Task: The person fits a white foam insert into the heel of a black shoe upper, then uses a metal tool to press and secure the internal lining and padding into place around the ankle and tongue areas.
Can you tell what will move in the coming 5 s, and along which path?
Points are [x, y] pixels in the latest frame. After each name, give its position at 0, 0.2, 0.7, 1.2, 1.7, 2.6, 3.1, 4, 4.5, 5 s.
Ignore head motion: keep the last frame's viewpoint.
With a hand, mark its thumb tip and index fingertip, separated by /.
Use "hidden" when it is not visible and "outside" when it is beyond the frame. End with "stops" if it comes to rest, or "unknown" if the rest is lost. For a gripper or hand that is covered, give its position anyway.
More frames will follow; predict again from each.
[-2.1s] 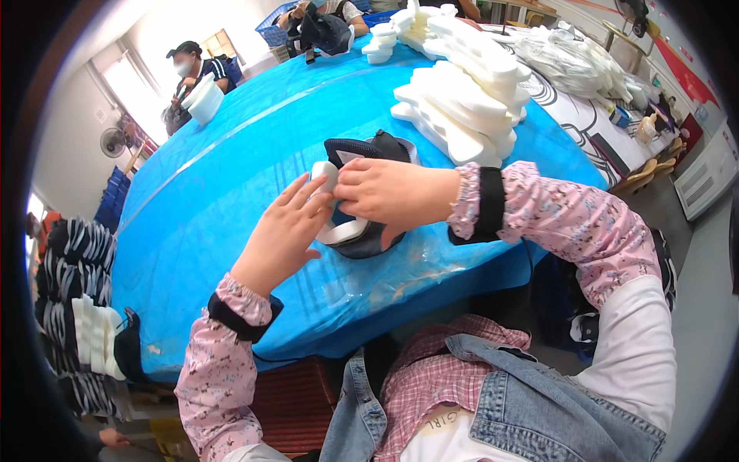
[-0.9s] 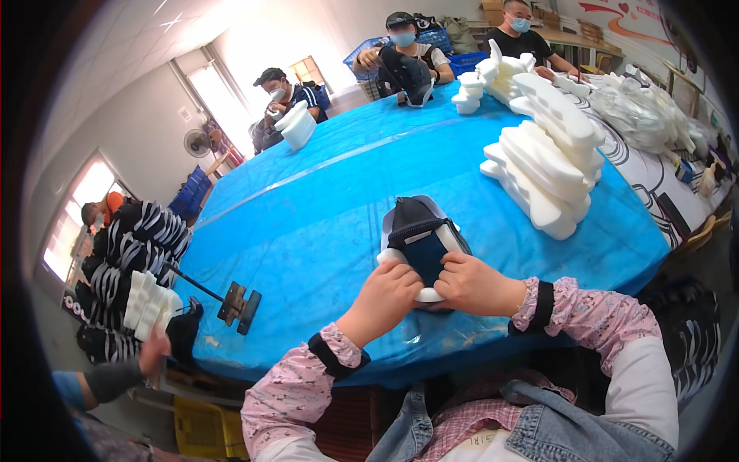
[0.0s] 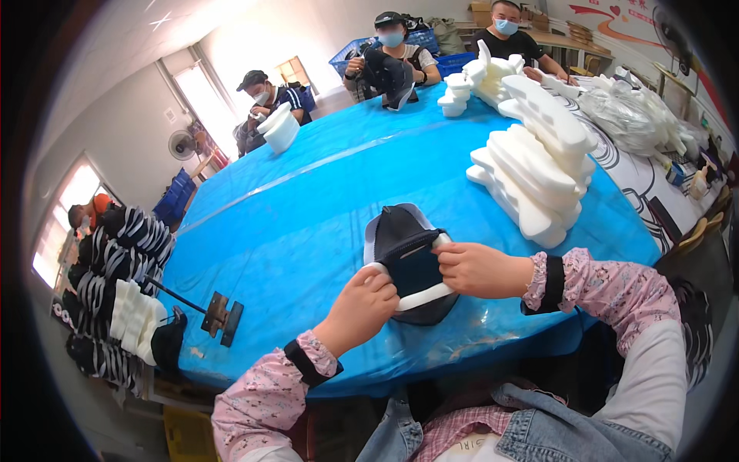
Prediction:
white foam insert: [420, 298] [417, 295] [408, 290] [417, 280] stops
left hand: [392, 308]/[391, 305] [389, 313]/[386, 303] [397, 303]/[391, 295] [455, 346]/[469, 330] [447, 351]/[468, 320] [424, 353]/[427, 322] [422, 358]/[432, 324] [420, 361]/[426, 328] [430, 353]/[456, 318] [459, 339]/[482, 305]
right hand: [457, 283]/[458, 280] [456, 278]/[454, 273] [434, 288]/[438, 283] [580, 331]/[592, 313] [553, 380]/[572, 363] [569, 280]/[570, 280] [560, 282]/[562, 282] [556, 291]/[556, 290] [559, 377]/[558, 375] [650, 351]/[658, 349]

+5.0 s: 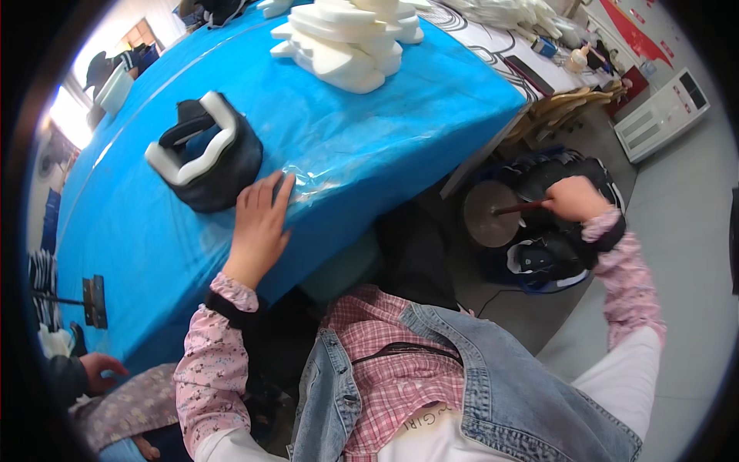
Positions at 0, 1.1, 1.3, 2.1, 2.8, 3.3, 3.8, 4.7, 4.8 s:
metal rod tool with round base: [497, 213] [320, 258] [326, 255] [335, 252] stops
left hand: [286, 225]/[294, 174] [292, 277]/[279, 256] [292, 280]/[280, 260] [293, 299]/[285, 282] [293, 363]/[286, 357] [272, 312]/[266, 311] [341, 195]/[358, 151] [346, 197]/[363, 153] [348, 197]/[364, 153]
right hand: [546, 205]/[555, 203] [331, 243]/[338, 230] [332, 231]/[341, 221] [457, 253]/[460, 249] [447, 293]/[446, 288] [440, 291]/[434, 292] [438, 302]/[436, 304] [458, 282]/[458, 285] [460, 277]/[460, 280]

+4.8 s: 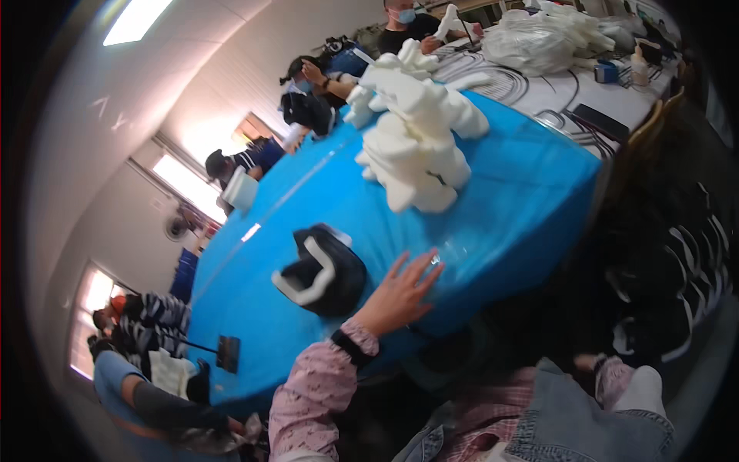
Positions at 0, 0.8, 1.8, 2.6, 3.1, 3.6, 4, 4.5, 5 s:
metal rod tool with round base: [437, 340] [437, 340] [446, 339] [453, 347] [458, 339] [464, 330] [459, 343] [455, 340] [457, 334]
teal plastic stool: [446, 360] [446, 360] [451, 350] [457, 352] [460, 344] [466, 335] [460, 346] [456, 346] [461, 341]
left hand: [430, 305]/[440, 268] [408, 416]/[400, 410] [426, 382]/[411, 368] [435, 393]/[425, 377] [437, 388]/[418, 370] [449, 378]/[429, 360] [453, 393]/[433, 379] [453, 384]/[431, 375] [450, 377]/[431, 363]
right hand: [573, 353]/[574, 356] [547, 356]/[554, 333] [480, 328]/[487, 313] [444, 340]/[452, 338] [492, 343]/[500, 328] [504, 333]/[506, 321] [501, 347]/[504, 332] [484, 331]/[500, 319] [505, 356]/[510, 350]

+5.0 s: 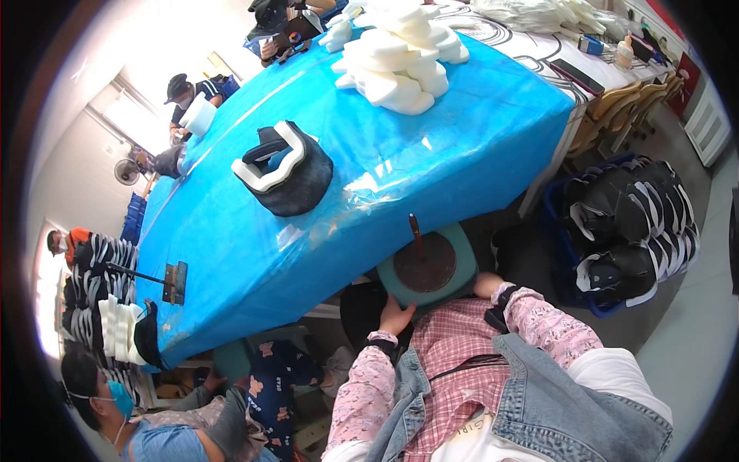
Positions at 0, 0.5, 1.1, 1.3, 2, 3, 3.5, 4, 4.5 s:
teal plastic stool: [427, 268] [424, 267] [432, 266] [426, 260] [429, 285] stops
left hand: [416, 305]/[395, 291] [414, 310]/[392, 292] [422, 305]/[397, 286] [403, 302]/[380, 287] [442, 293]/[438, 277] [378, 267]/[369, 217] [293, 220]/[275, 212] [295, 224]/[280, 215] [304, 201]/[254, 202]
right hand: [473, 287]/[476, 283] [457, 299]/[468, 296] [469, 306]/[475, 301] [473, 272]/[483, 262] [473, 264]/[472, 257] [470, 263]/[480, 249] [488, 203]/[485, 182] [434, 155]/[429, 139] [441, 163]/[433, 148]

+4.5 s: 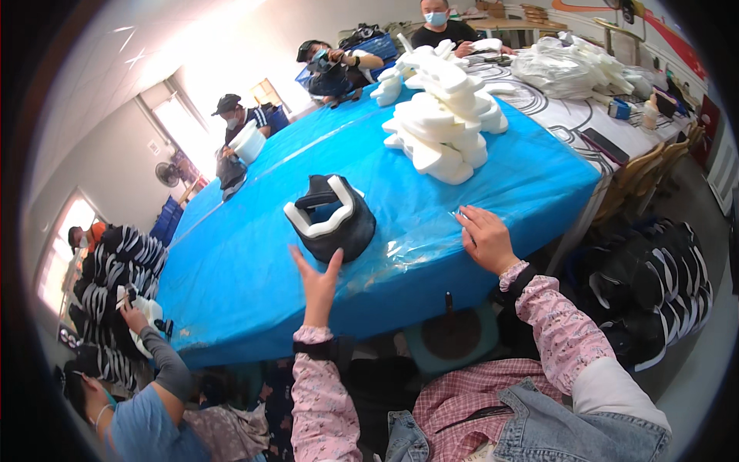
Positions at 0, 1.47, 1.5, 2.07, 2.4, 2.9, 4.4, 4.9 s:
black shoe upper: [333, 222] [361, 277] [360, 287] [344, 319] [347, 317] [346, 303] [278, 315] [284, 332]
white foam insert: [327, 225] [440, 254] [440, 262] [423, 305] hidden hidden [304, 290] [319, 284]
left hand: [339, 254]/[291, 245] [351, 307]/[331, 286] [340, 301]/[314, 278] [404, 356]/[386, 342] [450, 376]/[466, 341] [363, 386]/[360, 372] [265, 369]/[272, 337] [283, 366]/[289, 337]
right hand: [467, 232]/[461, 217] [418, 296]/[421, 283] [414, 313]/[422, 294] [403, 358]/[405, 342] [405, 352]/[393, 340] [416, 310]/[406, 295] [405, 358]/[398, 350] [386, 325]/[394, 330]

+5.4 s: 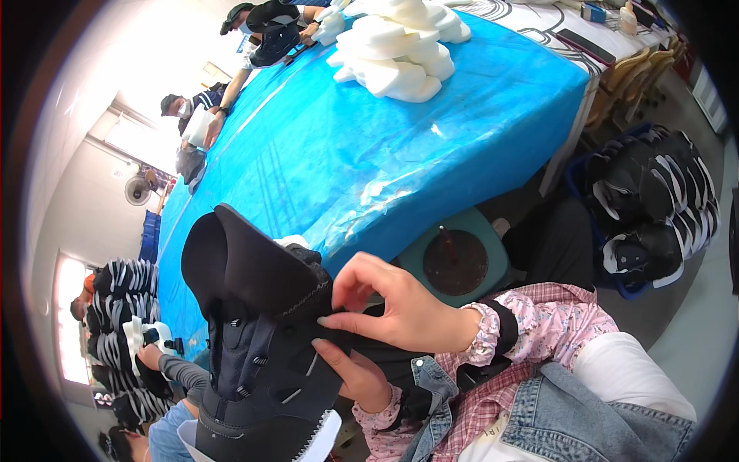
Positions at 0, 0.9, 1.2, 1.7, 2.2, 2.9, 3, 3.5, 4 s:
black shoe upper: [263, 341] [284, 322] [298, 283] [325, 274] [324, 292] [338, 274] [313, 273] [322, 281] [300, 317]
white foam insert: [293, 243] [310, 244] [315, 245] hidden hidden hidden hidden hidden [344, 343]
left hand: [317, 345]/[298, 323] [340, 330]/[316, 322] [316, 339]/[298, 316] [326, 347]/[329, 301] [380, 328]/[366, 304] [364, 345]/[346, 321] [291, 362]/[277, 332] [293, 378]/[274, 339] [206, 343]/[188, 334]
right hand: [335, 329]/[342, 297] [383, 239]/[388, 221] [387, 193]/[391, 176] [366, 223]/[377, 211] [413, 228]/[404, 199] [432, 156]/[416, 164] [416, 258]/[386, 237] [424, 260]/[439, 240] [426, 320]/[390, 301]

